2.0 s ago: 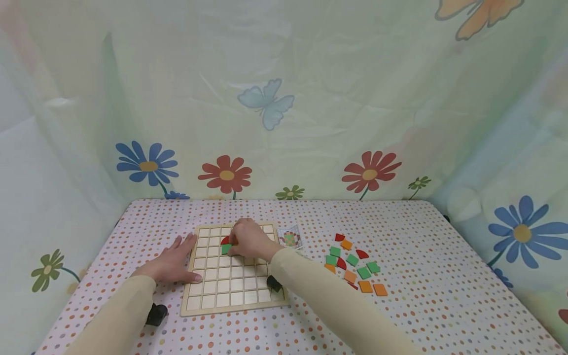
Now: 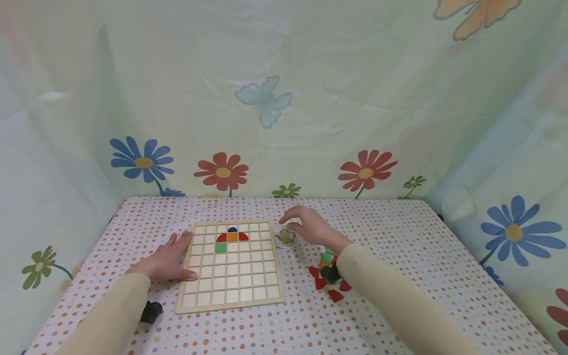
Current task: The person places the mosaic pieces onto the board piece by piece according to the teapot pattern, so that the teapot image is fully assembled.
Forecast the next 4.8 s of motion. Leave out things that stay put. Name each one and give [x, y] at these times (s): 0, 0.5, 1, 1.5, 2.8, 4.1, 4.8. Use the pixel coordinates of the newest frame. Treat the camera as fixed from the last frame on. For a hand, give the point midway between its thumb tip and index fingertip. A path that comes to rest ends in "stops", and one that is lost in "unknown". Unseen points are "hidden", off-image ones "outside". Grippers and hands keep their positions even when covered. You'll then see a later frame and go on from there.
green square tile: [348, 258] [348, 258] [348, 257] [348, 257] [311, 242] [236, 244] [232, 247]
right hand: [296, 226] [350, 235] [361, 257] [360, 259] [326, 244] [251, 245] [247, 249]

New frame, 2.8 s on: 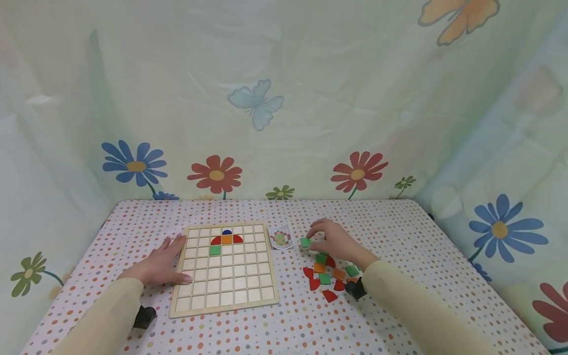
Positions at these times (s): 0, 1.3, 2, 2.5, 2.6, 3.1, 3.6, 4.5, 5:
green square tile: [305, 243] [231, 246] [227, 249] stops
right hand: [320, 244] [245, 247] [242, 251] [243, 248] [243, 248] [261, 238] [319, 236] [374, 264] [376, 266]

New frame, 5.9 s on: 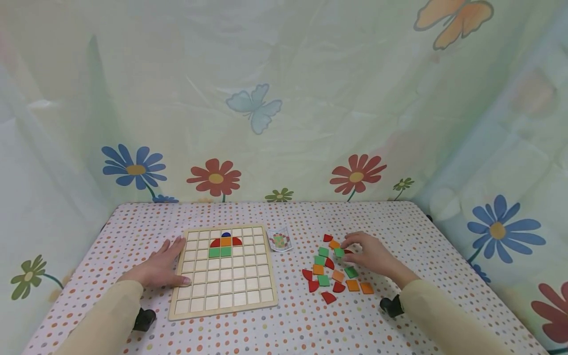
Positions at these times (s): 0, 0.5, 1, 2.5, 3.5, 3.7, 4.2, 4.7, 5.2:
green square tile: [340, 252] [311, 244] [281, 239] [238, 249] stops
right hand: [354, 255] [325, 246] [297, 240] [253, 251] [252, 250] [252, 250] [268, 239] [313, 236] [339, 246]

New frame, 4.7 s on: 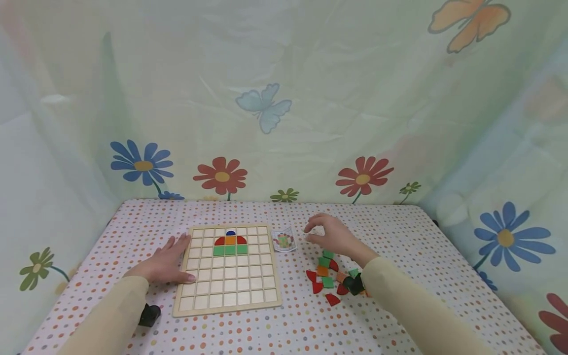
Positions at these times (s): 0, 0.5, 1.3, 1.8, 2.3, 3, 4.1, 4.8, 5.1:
green square tile: [354, 273] [354, 273] [354, 273] [354, 273] [354, 273] [354, 273] [355, 275] [354, 271] [339, 261]
right hand: [318, 237] [344, 248] [367, 270] [372, 289] [371, 292] [371, 293] [371, 278] [370, 274] [353, 264]

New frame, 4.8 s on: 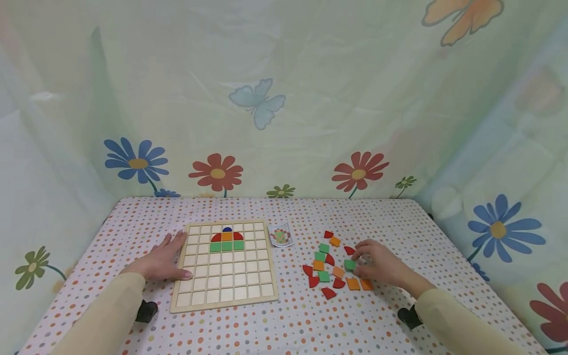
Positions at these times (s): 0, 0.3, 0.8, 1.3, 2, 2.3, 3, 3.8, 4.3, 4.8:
green square tile: [350, 265] [334, 256] [291, 251] [259, 245] [233, 253] [229, 255] stops
right hand: [365, 268] [349, 259] [307, 254] [274, 248] [249, 254] [245, 257] [244, 258] [262, 248] [319, 242] [359, 261]

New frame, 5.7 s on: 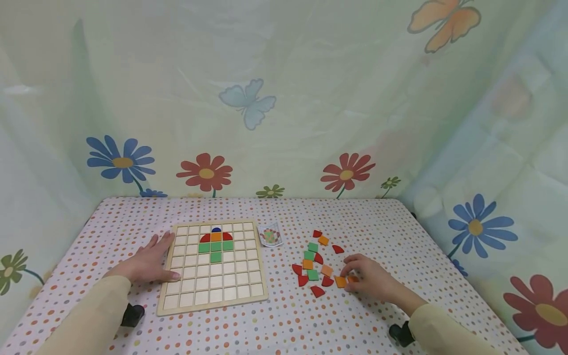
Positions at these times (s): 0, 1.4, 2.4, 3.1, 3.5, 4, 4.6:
orange square tile: [341, 282] [274, 256] [212, 255] [205, 257] stops
right hand: [354, 284] [289, 258] [227, 256] [220, 259] [219, 259] [220, 257] [277, 242]

